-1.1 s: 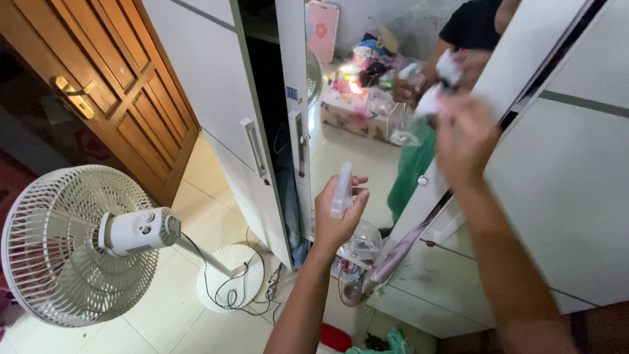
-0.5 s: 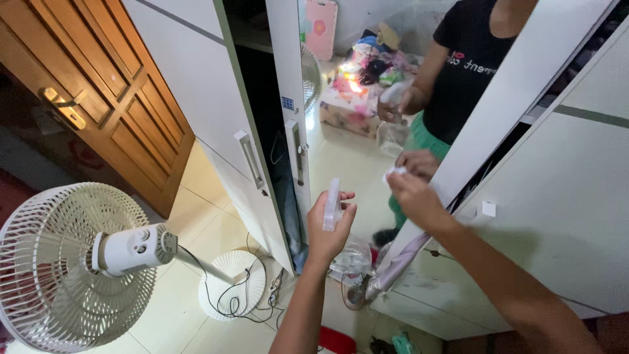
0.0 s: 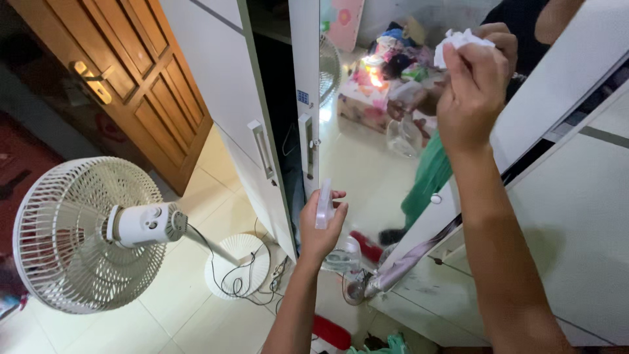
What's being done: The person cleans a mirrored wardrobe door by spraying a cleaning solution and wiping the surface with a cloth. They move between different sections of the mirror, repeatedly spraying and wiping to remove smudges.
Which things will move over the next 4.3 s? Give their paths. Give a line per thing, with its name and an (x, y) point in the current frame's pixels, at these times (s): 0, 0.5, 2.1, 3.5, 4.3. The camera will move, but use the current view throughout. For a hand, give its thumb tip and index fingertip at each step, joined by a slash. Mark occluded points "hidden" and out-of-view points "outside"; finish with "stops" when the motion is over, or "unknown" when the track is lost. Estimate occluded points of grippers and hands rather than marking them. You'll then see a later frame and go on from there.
clear plastic spray bottle: (331, 226) (323, 232) (320, 233) (306, 236) (304, 235)
crumpled white wiping cloth: (458, 49) (385, 154) (360, 141) (345, 18) hidden
left hand: (344, 205)/(337, 195) (335, 209)/(328, 200) (330, 210)/(323, 201) (314, 212)/(309, 205) (312, 213)/(305, 206)
right hand: (446, 73)/(439, 59) (383, 160)/(383, 152) (359, 149)/(357, 143) (339, 42)/(340, 38) unknown

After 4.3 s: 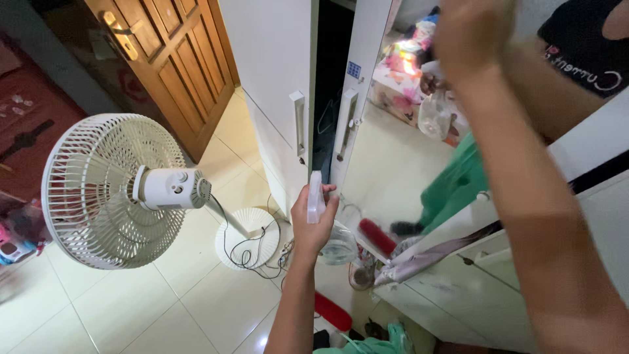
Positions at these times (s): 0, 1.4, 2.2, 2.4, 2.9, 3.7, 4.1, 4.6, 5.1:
clear plastic spray bottle: (324, 218) (331, 216) (346, 224) (356, 231) (362, 264) (344, 295) (350, 299) (358, 301) (393, 291)
crumpled white wiping cloth: hidden (457, 104) (459, 149) (421, 202) (428, 184) (388, 167) (401, 181) (420, 200) (399, 244)
left hand: (335, 197)/(329, 189) (345, 198)/(339, 189) (363, 204)/(356, 193) (371, 211)/(364, 200) (373, 241)/(364, 233) (349, 273)/(339, 267) (355, 278)/(345, 270) (366, 279)/(356, 272) (395, 272)/(391, 251)

